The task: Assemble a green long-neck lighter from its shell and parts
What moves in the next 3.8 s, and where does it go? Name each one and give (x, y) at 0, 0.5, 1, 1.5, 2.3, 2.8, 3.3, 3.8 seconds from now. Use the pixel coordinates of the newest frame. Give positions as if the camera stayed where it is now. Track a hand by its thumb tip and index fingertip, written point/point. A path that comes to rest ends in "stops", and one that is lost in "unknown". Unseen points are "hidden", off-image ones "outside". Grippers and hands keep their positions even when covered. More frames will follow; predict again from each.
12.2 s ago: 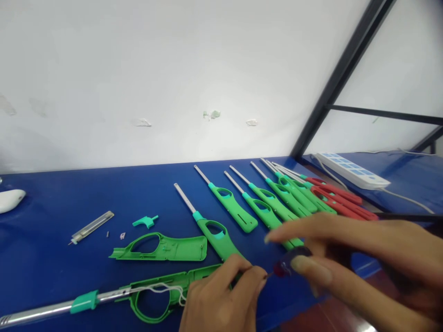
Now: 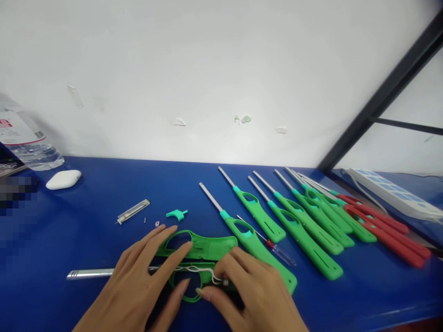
left hand: (175, 280)/(190, 244) (169, 275)/(193, 265) (170, 275)/(192, 264) (169, 276)/(193, 262) (167, 279)/(193, 263) (167, 282)/(195, 263) (167, 281)/(192, 262) (168, 277)/(192, 263)

